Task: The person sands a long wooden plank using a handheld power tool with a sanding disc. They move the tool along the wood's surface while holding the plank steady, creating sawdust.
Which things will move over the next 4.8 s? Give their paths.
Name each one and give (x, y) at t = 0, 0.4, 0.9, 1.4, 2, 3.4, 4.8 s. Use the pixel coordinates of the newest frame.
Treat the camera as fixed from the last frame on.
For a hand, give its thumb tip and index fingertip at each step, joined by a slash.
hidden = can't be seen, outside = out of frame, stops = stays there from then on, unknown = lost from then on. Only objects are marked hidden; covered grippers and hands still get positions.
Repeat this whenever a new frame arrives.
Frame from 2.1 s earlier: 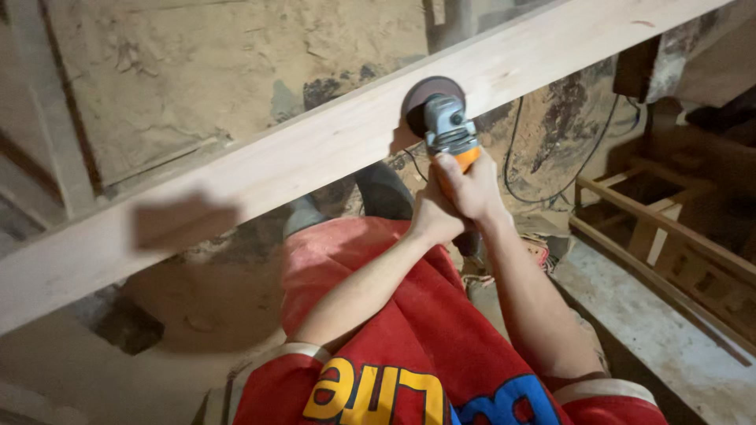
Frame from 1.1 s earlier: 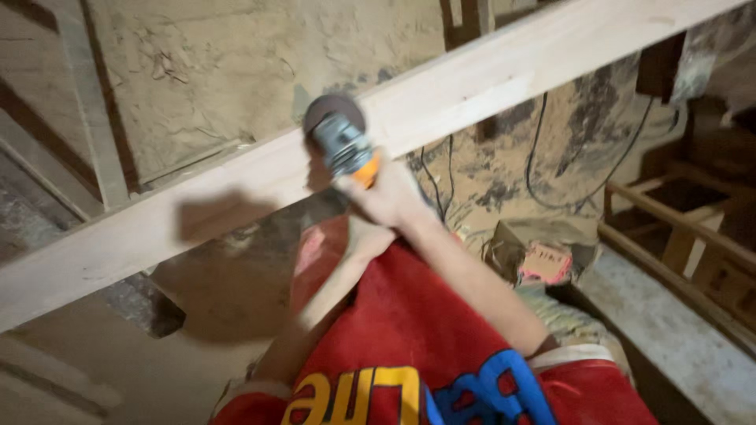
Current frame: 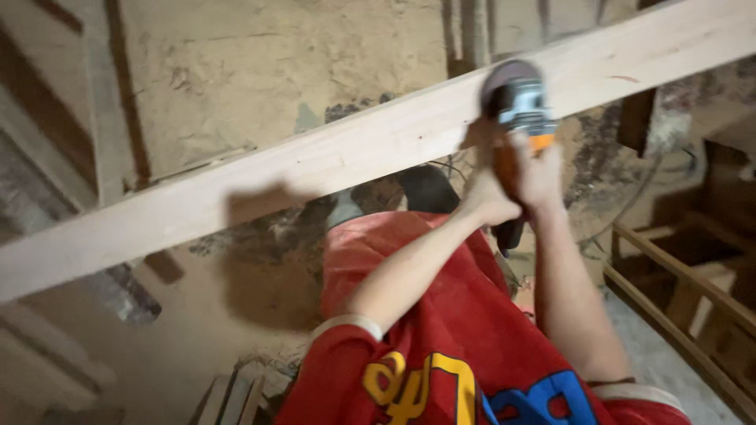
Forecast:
orange angle grinder with sanding disc: (521, 137) (449, 157) (320, 164) (471, 158) (577, 136) (496, 148) (427, 138)
left hand: (519, 207)/(513, 182) (465, 223)/(441, 175) (371, 210)/(352, 179) (498, 213)/(476, 172) (559, 206)/(544, 147) (529, 203)/(507, 161) (452, 195)/(429, 161)
right hand: (515, 137)/(508, 141) (434, 160)/(440, 156) (306, 177)/(342, 158) (463, 166)/(475, 155) (573, 134)/(563, 128) (487, 157)/(503, 144) (411, 146)/(421, 134)

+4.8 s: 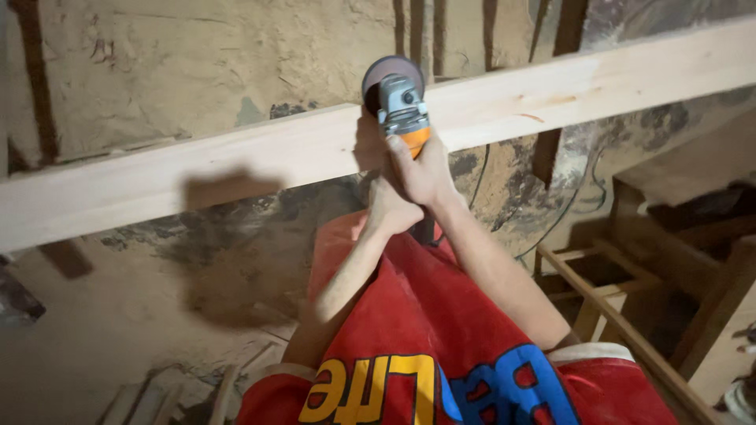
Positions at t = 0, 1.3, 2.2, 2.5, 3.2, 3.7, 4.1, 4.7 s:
orange angle grinder with sanding disc: (408, 135) (561, 146) (522, 149) (416, 159) (506, 160) (607, 148) (671, 130) (755, 108)
left hand: (428, 195)/(407, 159) (581, 199)/(548, 155) (538, 209)/(521, 165) (461, 212)/(437, 175) (530, 207)/(522, 169) (620, 197)/(600, 152) (666, 194)/(656, 149) (704, 179)/(706, 106)
right hand: (393, 139)/(403, 129) (554, 146)/(560, 132) (527, 152)/(530, 136) (406, 173)/(438, 156) (500, 165)/(516, 157) (604, 146)/(606, 139) (680, 128)/(678, 124) outside/(745, 98)

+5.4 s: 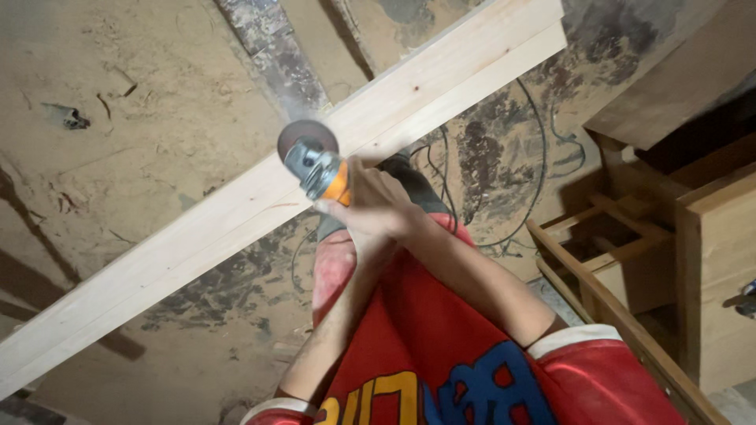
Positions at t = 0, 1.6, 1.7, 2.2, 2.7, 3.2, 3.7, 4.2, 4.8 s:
orange angle grinder with sanding disc: (333, 185) (468, 120) (519, 102) (500, 124) (467, 126) (578, 113) (493, 176) (235, 251) (60, 364)
left hand: (409, 213)/(381, 187) (507, 199)/(498, 161) (527, 180)/(517, 138) (506, 186)/(502, 152) (513, 197)/(497, 167) (554, 181)/(540, 118) (491, 249)/(450, 185) (299, 307)/(248, 278) (125, 400)/(65, 385)
right hand: (328, 198)/(340, 178) (460, 134)/(462, 134) (509, 104)/(516, 92) (497, 121)/(492, 119) (463, 138)/(469, 132) (589, 103)/(565, 102) (517, 161)/(488, 148) (233, 245)/(233, 231) (41, 354)/(63, 335)

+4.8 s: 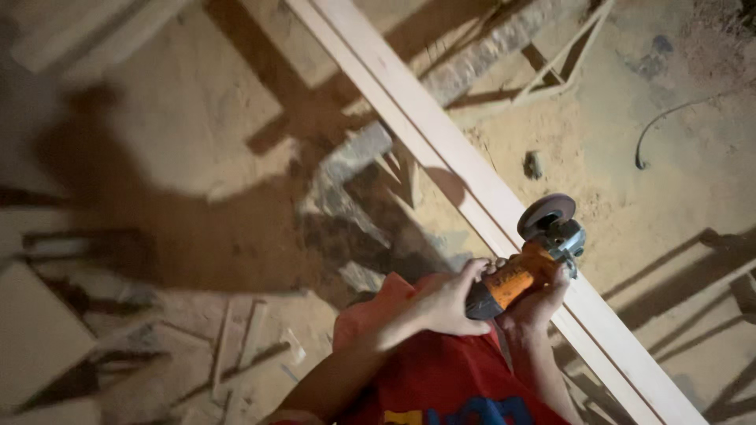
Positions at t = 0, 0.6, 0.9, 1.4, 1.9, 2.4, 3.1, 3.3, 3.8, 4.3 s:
orange angle grinder with sanding disc: (528, 266) (481, 302) (441, 375) (458, 409) (480, 393) (453, 344) (376, 223) (347, 193) (364, 188) (401, 210)
left hand: (485, 320)/(487, 257) (357, 136)/(359, 123) (381, 255)/(386, 254) (408, 335)/(405, 346) (424, 341)/(419, 357) (428, 275)/(431, 266) (363, 273)/(359, 224) (343, 244)/(333, 206) (359, 237)/(366, 201) (381, 255)/(390, 214)
right hand: (564, 269)/(526, 249) (525, 326)/(493, 297) (469, 410)/(455, 371) outside/(479, 407) outside/(495, 385) (480, 368)/(471, 334) (379, 222)/(365, 229) (343, 190)/(337, 197) (354, 176)/(360, 182) (395, 200)/(388, 207)

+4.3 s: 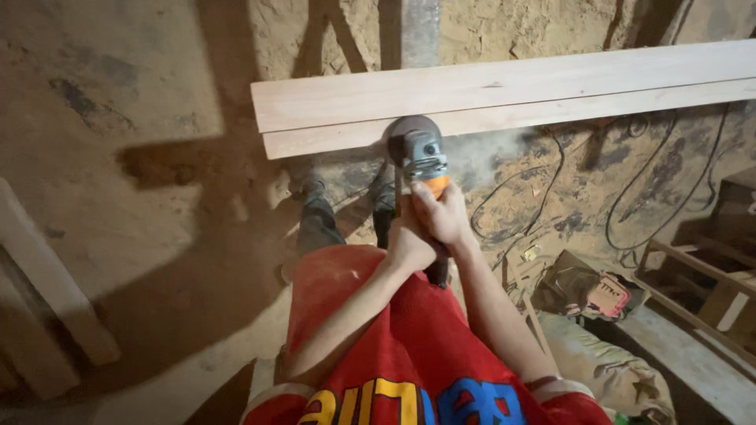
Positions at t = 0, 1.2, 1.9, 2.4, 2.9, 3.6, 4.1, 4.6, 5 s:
orange angle grinder with sanding disc: (428, 184) (298, 186) (420, 150) (334, 181) (305, 188) (487, 167) (450, 161) (382, 164) (417, 169)
left hand: (452, 238)/(422, 194) (348, 228)/(327, 201) (440, 215)/(408, 166) (361, 228)/(338, 195) (354, 227)/(337, 205) (497, 221)/(480, 180) (466, 216)/(452, 187) (419, 207)/(404, 182) (449, 213)/(433, 185)
right hand: (416, 184)/(415, 194) (289, 198)/(302, 179) (416, 151)/(412, 152) (326, 188)/(336, 171) (301, 200)/(321, 180) (490, 173)/(490, 160) (451, 169)/(453, 156) (385, 177)/(397, 165) (421, 177)/(429, 168)

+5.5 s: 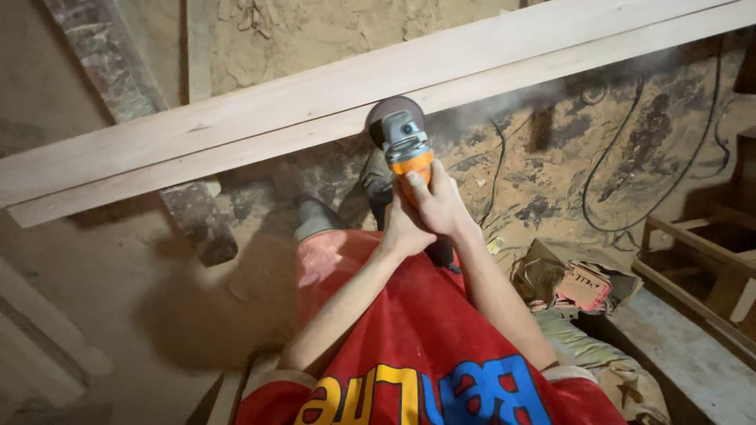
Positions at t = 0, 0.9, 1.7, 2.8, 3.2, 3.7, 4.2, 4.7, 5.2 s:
orange angle grinder with sanding disc: (412, 165) (363, 188) (509, 149) (296, 205) (427, 181) (506, 159) (593, 142) (432, 203) (507, 186)
left hand: (444, 220)/(411, 176) (402, 231)/(385, 204) (531, 207)/(501, 159) (356, 229)/(330, 207) (456, 223)/(431, 193) (534, 207)/(511, 172) (600, 203)/(567, 156) (486, 226)/(466, 207) (549, 228)/(520, 196)
right hand: (412, 174)/(418, 164) (361, 202)/(373, 180) (510, 158)/(511, 148) (300, 219)/(317, 195) (428, 190)/(430, 169) (512, 167)/(511, 152) (596, 145)/(586, 133) (441, 215)/(449, 192) (513, 199)/(517, 183)

